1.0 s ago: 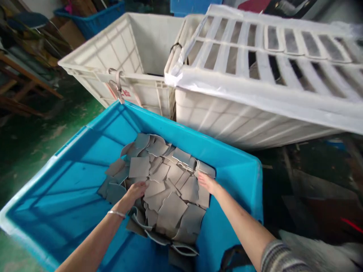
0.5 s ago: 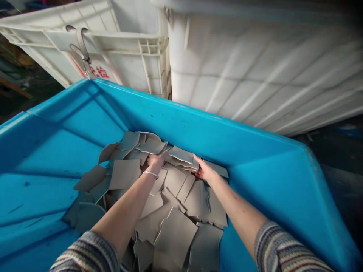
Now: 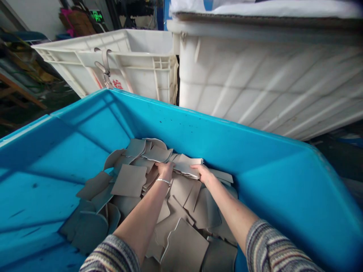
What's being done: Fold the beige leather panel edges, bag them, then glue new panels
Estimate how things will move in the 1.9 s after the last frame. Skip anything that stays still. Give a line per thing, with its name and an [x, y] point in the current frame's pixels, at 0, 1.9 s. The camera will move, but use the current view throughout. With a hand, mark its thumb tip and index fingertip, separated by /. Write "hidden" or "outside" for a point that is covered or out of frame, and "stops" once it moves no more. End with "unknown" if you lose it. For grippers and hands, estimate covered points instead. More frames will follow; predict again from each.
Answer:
stack of beige leather panels: [185, 166] [175, 203]
right hand: [191, 161]/[190, 163] [194, 189]/[195, 188]

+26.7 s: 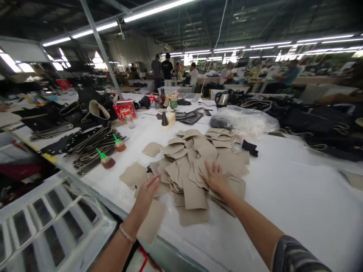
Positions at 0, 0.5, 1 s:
bunch of beige leather panels: [194, 172] [171, 186] hidden
left hand: [158, 179]/[160, 176] outside unknown

